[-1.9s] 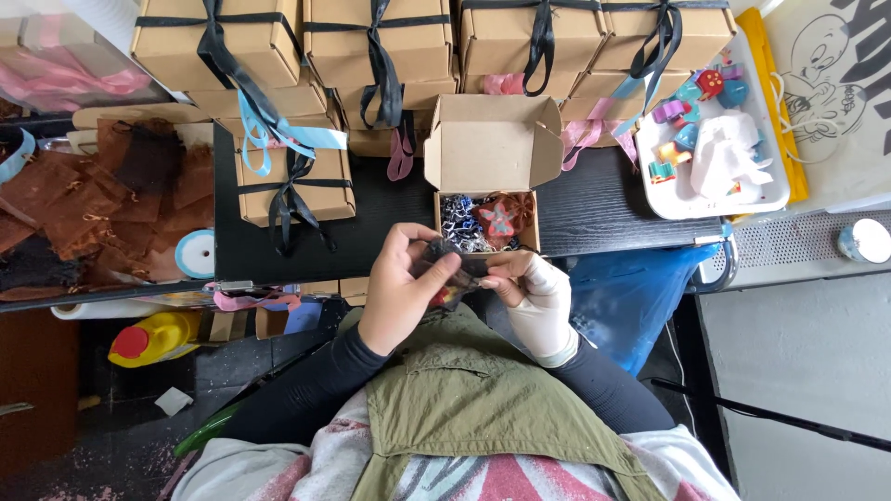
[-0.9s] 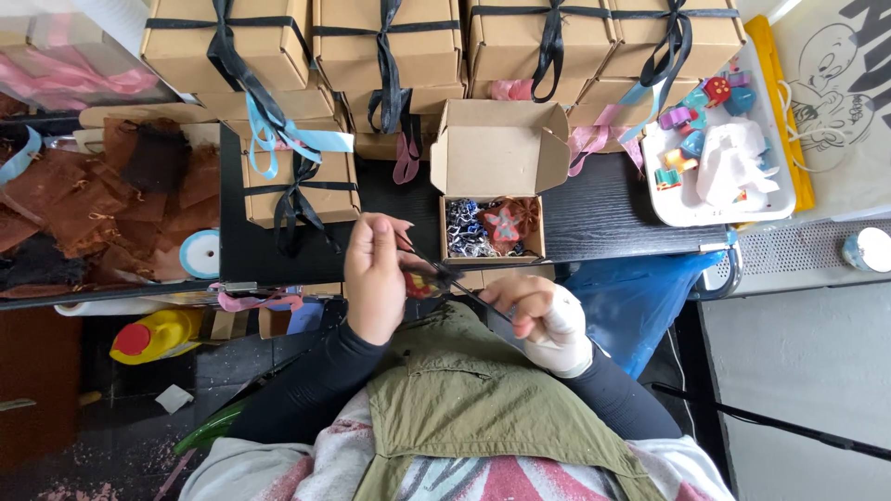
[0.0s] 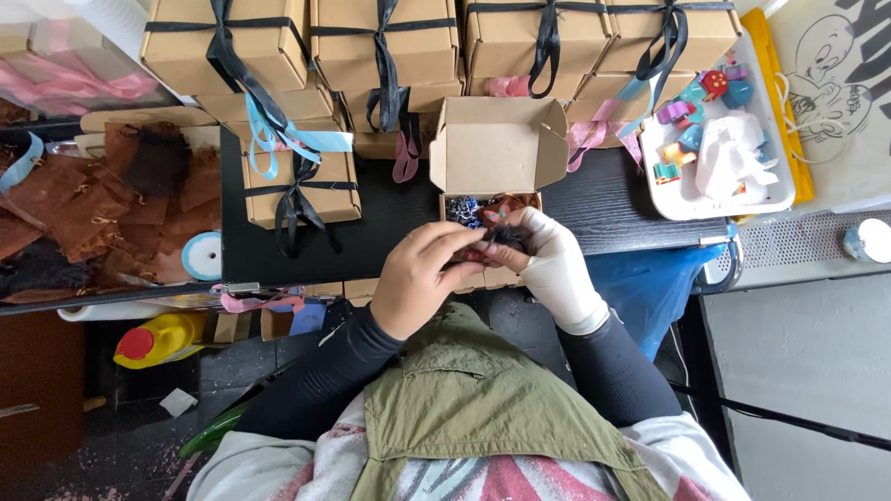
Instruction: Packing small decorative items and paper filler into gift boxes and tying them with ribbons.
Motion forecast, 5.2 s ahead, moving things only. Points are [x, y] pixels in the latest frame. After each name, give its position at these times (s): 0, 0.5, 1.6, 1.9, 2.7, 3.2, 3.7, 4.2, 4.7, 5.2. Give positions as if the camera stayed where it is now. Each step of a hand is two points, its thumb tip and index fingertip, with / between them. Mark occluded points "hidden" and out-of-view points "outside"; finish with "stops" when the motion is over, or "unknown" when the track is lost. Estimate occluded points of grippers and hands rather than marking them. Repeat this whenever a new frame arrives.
black organza pouch with trinket: [494, 244] [486, 223] [461, 251] [463, 251] [459, 254] [455, 252] [454, 251] [455, 255] hidden hidden
small cardboard gift box: [493, 195] [492, 198] [479, 225] [479, 227] [477, 227] [480, 227] [482, 244] [474, 246] [461, 260] [476, 261]
left hand: [476, 266]/[474, 227] [469, 241]/[474, 225] [448, 256]/[432, 232] [451, 262]/[440, 236] [467, 299]/[448, 249] [460, 299]/[425, 213] [464, 292]/[391, 196] [454, 287]/[417, 204] [445, 278]/[425, 222] [458, 290]/[433, 240]
right hand: [490, 248]/[495, 228] [495, 228]/[502, 206] [489, 288]/[499, 266] [489, 289]/[501, 266] [497, 289]/[514, 274] [546, 238]/[564, 201] [558, 256]/[537, 195] [519, 318]/[537, 212] [493, 309]/[515, 237] [514, 288]/[524, 224]

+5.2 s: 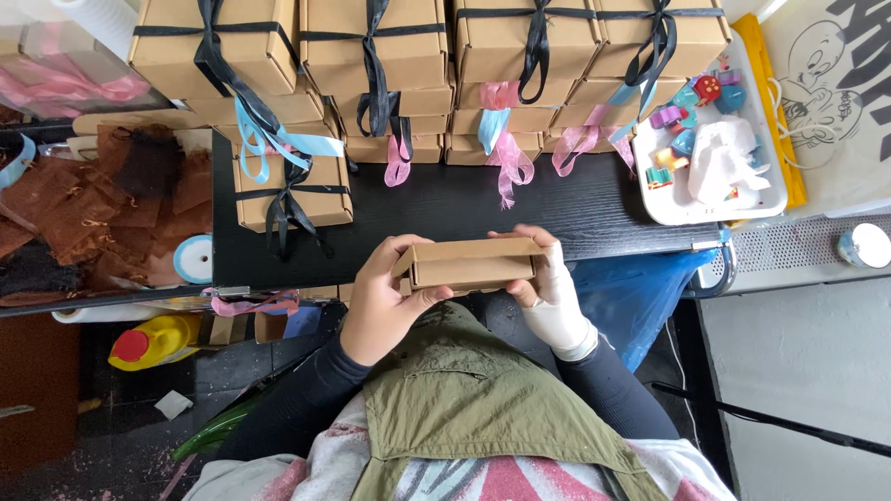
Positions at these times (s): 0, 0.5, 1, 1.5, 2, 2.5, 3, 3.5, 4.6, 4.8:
small cardboard gift box: [471, 264] [472, 269] [466, 268] [459, 270] [457, 233] [457, 210] [446, 201] stops
pink ribbon: [255, 305] [255, 305] [255, 305] [255, 305] [255, 305] [255, 305] [238, 310] [222, 300] [434, 307] [448, 300]
left hand: [453, 294]/[428, 244] [453, 293]/[397, 205] [445, 290]/[424, 221] [437, 283]/[421, 232] [427, 273]/[446, 258] [352, 283]/[314, 249] [237, 308]/[217, 317] [189, 290]/[179, 299] [401, 289]/[405, 279] [392, 296]/[400, 271]
right hand: [509, 292]/[519, 227] [506, 289]/[554, 206] [504, 291]/[525, 210] [501, 288]/[513, 223] [491, 283]/[472, 269] [476, 256]/[482, 247] [469, 253]/[469, 238] [468, 253]/[470, 239] [478, 321]/[459, 300] [540, 277]/[521, 247]

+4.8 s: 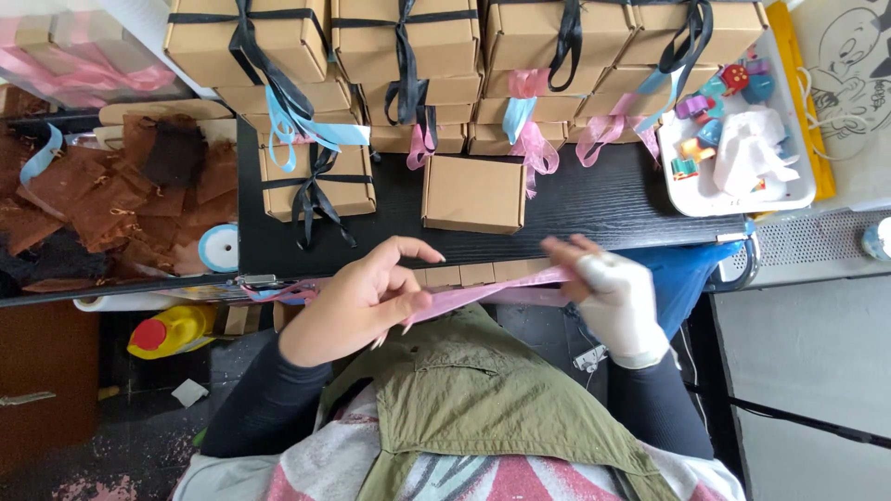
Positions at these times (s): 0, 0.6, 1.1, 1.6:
pink ribbon: [473, 292] [495, 282] [468, 308] [445, 293]
left hand: [425, 287]/[431, 262] [365, 304]/[373, 307] [380, 317]/[397, 310] [435, 291]/[450, 287]
right hand: [567, 271]/[550, 240] [622, 276]/[635, 292] [524, 247]/[533, 199] [489, 239]/[509, 167]

